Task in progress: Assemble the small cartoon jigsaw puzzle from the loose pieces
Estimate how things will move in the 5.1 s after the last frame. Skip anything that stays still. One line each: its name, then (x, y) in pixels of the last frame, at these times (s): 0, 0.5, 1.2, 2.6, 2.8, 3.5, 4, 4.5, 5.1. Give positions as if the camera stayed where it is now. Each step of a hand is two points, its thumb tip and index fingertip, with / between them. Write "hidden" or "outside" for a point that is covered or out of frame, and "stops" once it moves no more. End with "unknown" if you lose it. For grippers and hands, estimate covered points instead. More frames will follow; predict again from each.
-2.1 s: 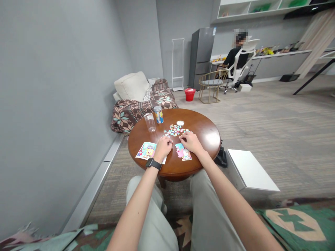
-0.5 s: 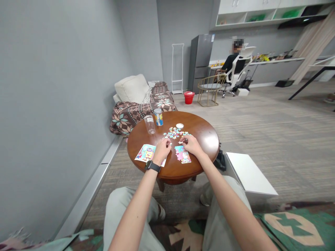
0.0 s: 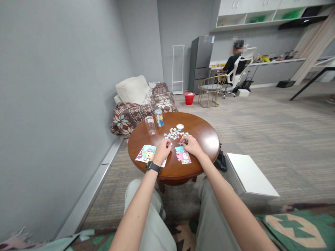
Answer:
left hand: (169, 146)/(171, 145) (169, 146)/(171, 145) (169, 147)/(172, 146) (164, 163)/(169, 158) (169, 159)/(170, 157) (175, 156)/(176, 157) (179, 156)/(178, 158) (178, 157)/(177, 159) (175, 158)/(176, 157)
right hand: (184, 144)/(180, 143) (186, 139)/(183, 136) (184, 142)/(180, 141) (185, 144)/(182, 143) (184, 145)/(182, 142) (181, 147)/(180, 146) (179, 151)/(179, 147) (179, 154)/(179, 151) (180, 148)/(179, 147)

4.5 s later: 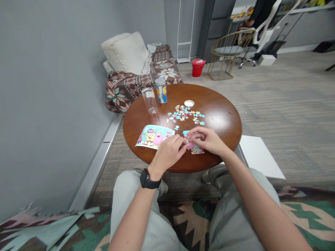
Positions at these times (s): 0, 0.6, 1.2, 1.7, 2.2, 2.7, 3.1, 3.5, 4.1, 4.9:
small pink jigsaw piece: (186, 142) (183, 143) (178, 146) stops
left hand: (186, 145)/(184, 146) (181, 145)/(183, 144) (178, 148)/(185, 146) (179, 143)/(186, 142) (179, 145)/(184, 144) (181, 145)/(183, 145) (179, 143)/(181, 139) (182, 142)/(178, 133) stops
right hand: (188, 141)/(187, 137) (190, 134)/(188, 132) (191, 132)/(188, 132) (193, 130)/(191, 130) (207, 124)/(206, 123) (203, 127)/(202, 124) (202, 127)/(200, 125) (201, 128)/(199, 127) (181, 113)/(183, 113) (182, 117)/(183, 115)

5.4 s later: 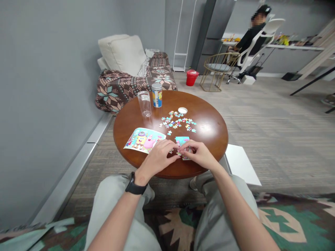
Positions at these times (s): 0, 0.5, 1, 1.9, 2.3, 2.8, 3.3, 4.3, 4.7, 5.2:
small multicolored jigsaw edge piece: (179, 151) (180, 156) stops
left hand: (178, 156)/(179, 151) (180, 159)/(181, 156) (179, 160)/(179, 156) (179, 159)/(180, 159) (179, 160)/(179, 159) (170, 153)/(174, 148) (169, 152)/(173, 151) (168, 154)/(175, 154) (173, 151)/(177, 153) (174, 149)/(175, 150)
right hand: (179, 152)/(179, 152) (182, 148)/(181, 150) (182, 147)/(181, 150) (182, 147)/(181, 150) (182, 147)/(181, 150) (183, 144)/(183, 148) stops

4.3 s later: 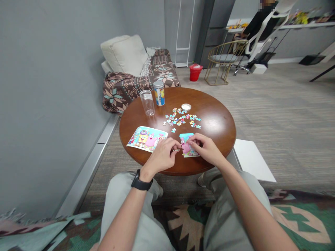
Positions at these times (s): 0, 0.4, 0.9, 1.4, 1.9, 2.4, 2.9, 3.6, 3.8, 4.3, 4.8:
left hand: (173, 151)/(180, 151) (178, 148)/(182, 150) (179, 146)/(180, 147) (180, 151)/(184, 147) (182, 153)/(187, 152) (183, 158)/(186, 153) (183, 157)/(187, 153) (183, 155)/(186, 154) (183, 156)/(186, 153) (180, 155)/(185, 152) (181, 151)/(184, 151)

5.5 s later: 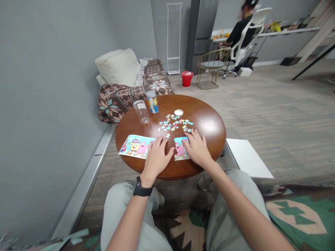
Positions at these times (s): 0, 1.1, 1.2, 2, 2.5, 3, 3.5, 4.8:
left hand: (172, 148)/(168, 140) (162, 132)/(165, 123) (162, 130)/(164, 123) (165, 133)/(168, 131) (170, 136)/(171, 137) (168, 136)/(171, 133) (169, 137)/(172, 134) (164, 135)/(167, 135)
right hand: (183, 140)/(184, 134) (181, 140)/(179, 134) (181, 140)/(179, 134) (182, 142)/(180, 136) (179, 129)/(173, 130) (177, 131)/(174, 130) (175, 131)/(174, 132) (177, 133)/(177, 133)

